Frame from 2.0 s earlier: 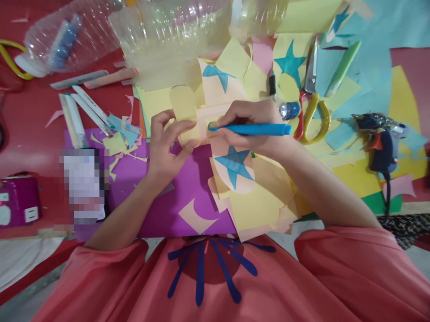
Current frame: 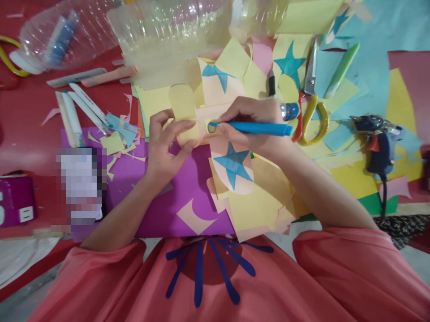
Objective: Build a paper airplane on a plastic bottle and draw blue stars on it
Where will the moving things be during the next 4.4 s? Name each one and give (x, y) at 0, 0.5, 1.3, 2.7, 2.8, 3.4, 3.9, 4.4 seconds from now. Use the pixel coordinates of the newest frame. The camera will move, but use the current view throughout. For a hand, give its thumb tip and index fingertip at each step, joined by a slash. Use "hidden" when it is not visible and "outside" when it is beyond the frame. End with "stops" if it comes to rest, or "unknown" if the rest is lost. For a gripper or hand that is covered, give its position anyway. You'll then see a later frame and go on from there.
blue marker pen: (253, 128) (253, 129) (259, 124) (257, 125) (257, 126) (259, 125) (260, 124) (275, 118)
right hand: (215, 129)/(220, 134) (216, 135)/(220, 139) (215, 126)/(226, 133) (217, 125)/(224, 132) (217, 125)/(223, 132) (217, 129)/(225, 134) (217, 129)/(227, 135) (224, 126)/(231, 126)

